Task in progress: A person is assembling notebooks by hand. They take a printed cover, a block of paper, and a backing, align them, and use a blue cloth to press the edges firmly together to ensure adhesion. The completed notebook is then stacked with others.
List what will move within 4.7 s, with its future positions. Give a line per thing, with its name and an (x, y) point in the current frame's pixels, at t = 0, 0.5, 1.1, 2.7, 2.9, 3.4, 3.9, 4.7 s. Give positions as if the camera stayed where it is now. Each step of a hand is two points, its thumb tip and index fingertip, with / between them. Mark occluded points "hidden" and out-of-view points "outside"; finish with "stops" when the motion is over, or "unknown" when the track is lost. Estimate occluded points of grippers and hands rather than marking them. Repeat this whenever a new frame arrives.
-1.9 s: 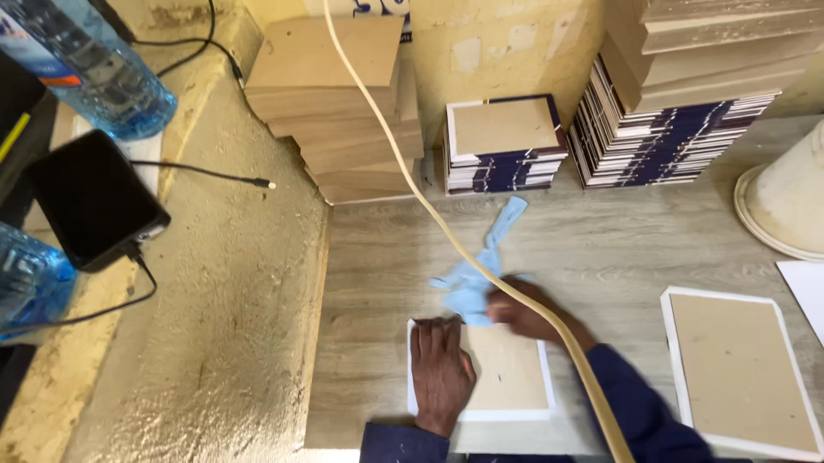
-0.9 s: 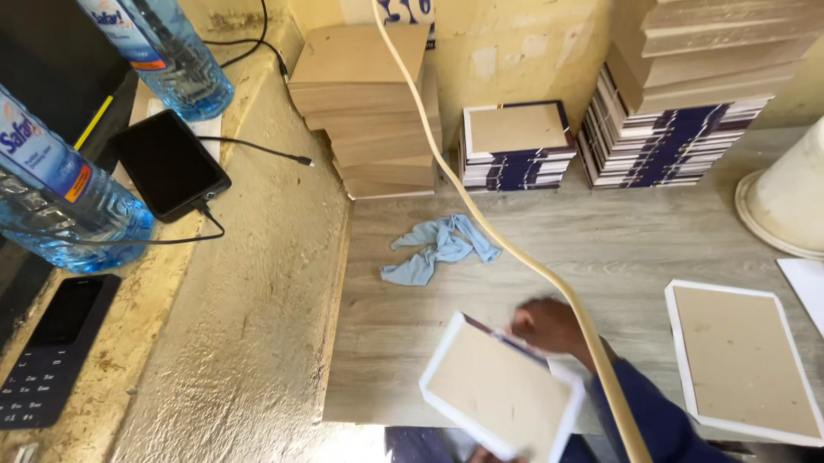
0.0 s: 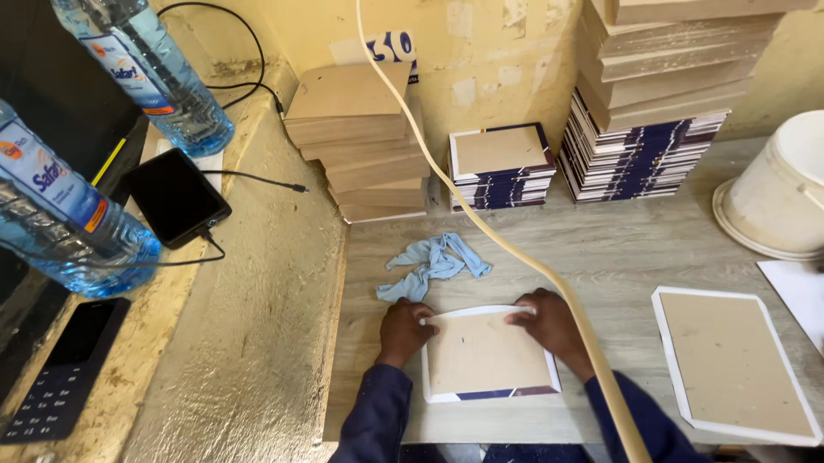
cardboard cover with printed navy wrap: (488, 354) (486, 354) (488, 356) (513, 425) (510, 422) (496, 421) stops
left hand: (438, 336)/(434, 323) (462, 348)/(454, 324) (463, 356)/(461, 319) outside (457, 396)/(461, 380) (446, 384)/(450, 379) (455, 383)/(454, 379) (447, 382)/(456, 380)
right hand: (505, 330)/(514, 316) (473, 348)/(468, 333) (492, 351)/(508, 351) (527, 356)/(535, 379) (518, 360)/(512, 347) (531, 359)/(521, 354) (528, 357)/(528, 367) (540, 355)/(538, 358)

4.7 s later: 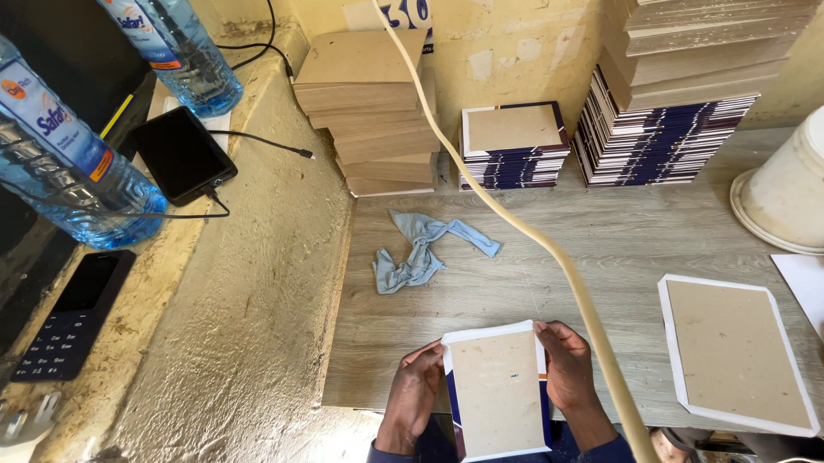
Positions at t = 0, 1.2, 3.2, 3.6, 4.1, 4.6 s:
cardboard cover with printed navy wrap: (497, 392) (478, 379) (499, 409) (495, 386) (504, 393) (491, 391)
left hand: (446, 356)/(455, 355) (440, 319)/(444, 316) (488, 435)/(457, 455) (438, 362)/(447, 350) (446, 366)/(449, 359) (443, 356)/(444, 348)
right hand: (541, 336)/(538, 339) (488, 332)/(496, 319) (521, 362)/(505, 350) (517, 343)/(517, 320) (515, 331)/(511, 322) (529, 340)/(516, 339)

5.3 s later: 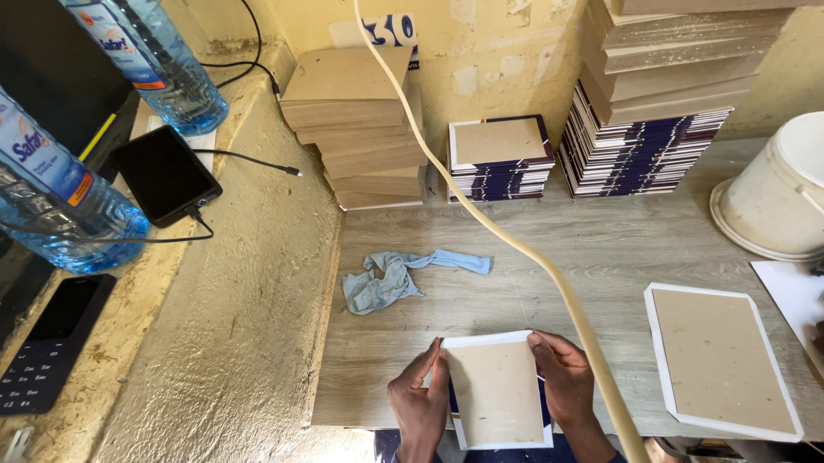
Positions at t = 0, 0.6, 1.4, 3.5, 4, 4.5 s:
cardboard cover with printed navy wrap: (497, 391) (496, 403) (476, 380) (528, 398) (509, 148) (492, 134)
left hand: (443, 364)/(440, 347) (450, 368)/(452, 381) (450, 355)/(450, 322) (492, 402)/(493, 378) (434, 371)/(433, 363) (432, 364)/(429, 357)
right hand: (536, 348)/(532, 338) (542, 355)/(545, 381) (488, 363)/(491, 341) unknown

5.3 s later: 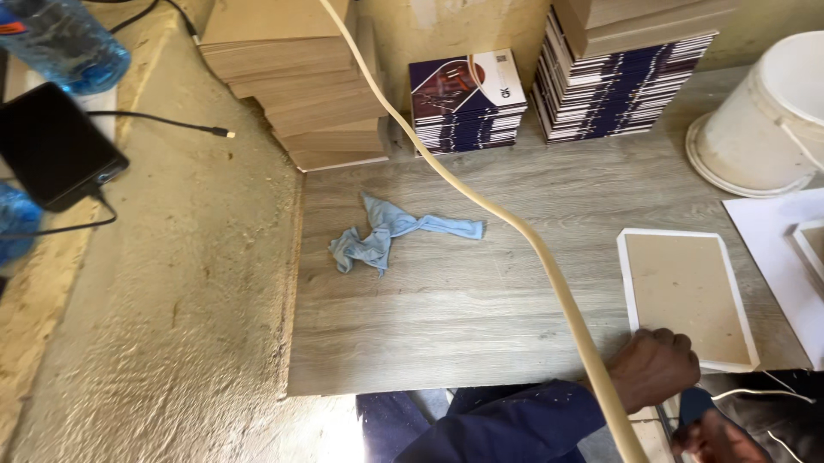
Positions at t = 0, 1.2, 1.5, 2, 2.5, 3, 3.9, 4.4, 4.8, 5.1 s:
light blue cloth: (385, 230) (385, 230) (385, 230) (385, 230) (385, 230) (447, 255) (468, 254) (364, 255) (388, 207) (388, 207)
cardboard cover with printed navy wrap: (684, 298) (452, 361) (451, 330) (447, 331) (448, 333) (444, 328) (448, 328) (436, 330) (448, 379) (479, 408)
left hand: (668, 365)/(669, 377) (418, 329)/(393, 336) (419, 293)/(406, 287) (442, 311)/(438, 285) (440, 315)/(438, 290) (439, 312)/(439, 290) (440, 311)/(437, 293) (456, 326)/(450, 336) (473, 407)/(468, 397) (465, 394)/(463, 385)
right hand: (720, 424)/(690, 435) (506, 307)/(501, 307) (473, 292)/(483, 274) (448, 314)/(451, 300) (434, 280)/(445, 280) (476, 282)/(477, 285) (492, 283)/(494, 285) (392, 279)/(390, 266) (481, 329)/(492, 323) (489, 350)/(478, 320)

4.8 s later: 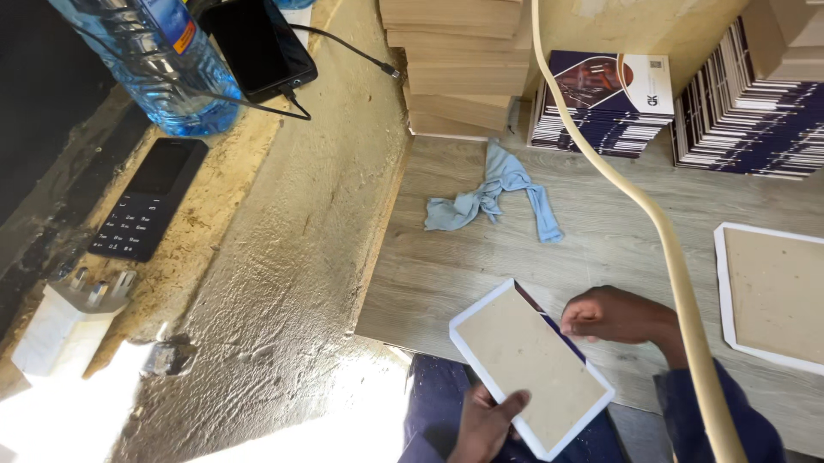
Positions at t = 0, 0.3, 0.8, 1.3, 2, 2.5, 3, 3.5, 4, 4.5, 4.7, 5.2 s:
light blue cloth: (496, 190) (496, 190) (496, 190) (496, 190) (496, 190) (496, 190) (516, 227) (570, 252) (497, 231) (607, 177) stops
cardboard cover with printed navy wrap: (530, 368) (574, 399) (531, 333) (532, 317) (533, 317) (536, 320) (541, 321) (540, 324) (526, 318) (533, 368) (519, 375) (522, 363)
left hand: (533, 406)/(527, 396) (538, 389)/(535, 380) (488, 302)/(482, 297) (498, 277)/(491, 267) (516, 303)/(522, 283) (521, 305)/(530, 282) (522, 305)/(531, 283) (520, 311)/(524, 285) (541, 333)/(526, 337) (549, 431)/(540, 439) (521, 414)/(514, 395) (475, 320)/(485, 334)
right hand: (563, 334)/(574, 332) (579, 354)/(572, 322) (584, 312)/(583, 321) (521, 297)/(535, 274) (528, 315)/(548, 282) (536, 312)/(549, 299) (517, 268)/(514, 264) (570, 289)/(571, 300) (486, 253)/(485, 248) (563, 318)/(566, 317) (547, 347)/(553, 355) (569, 322)/(570, 303)

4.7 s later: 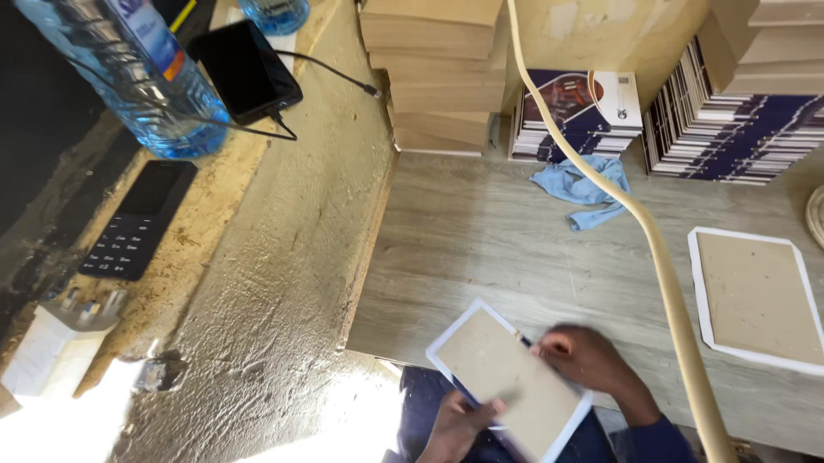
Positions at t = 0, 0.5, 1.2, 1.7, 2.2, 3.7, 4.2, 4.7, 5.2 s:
light blue cloth: (583, 185) (583, 185) (583, 185) (583, 185) (583, 185) (583, 185) (516, 248) (489, 236) (485, 204)
cardboard cover with printed navy wrap: (510, 382) (512, 369) (525, 365) (542, 372) (543, 360) (525, 347) (527, 347) (526, 350) (530, 380)
left hand: (513, 420)/(505, 403) (464, 329)/(475, 342) (486, 317)/(488, 311) (496, 328)/(502, 318) (496, 316)/(506, 320) (521, 308)/(519, 286) (517, 311)/(516, 289) (525, 315)/(527, 310) (534, 407)/(518, 383)
right hand: (536, 353)/(543, 361) (556, 328)/(557, 309) (577, 324)/(573, 311) (595, 323)/(592, 316) (601, 324)/(596, 320) (572, 227)/(568, 210) (538, 292)/(538, 299) (489, 283)/(495, 283) (533, 366)/(568, 350)

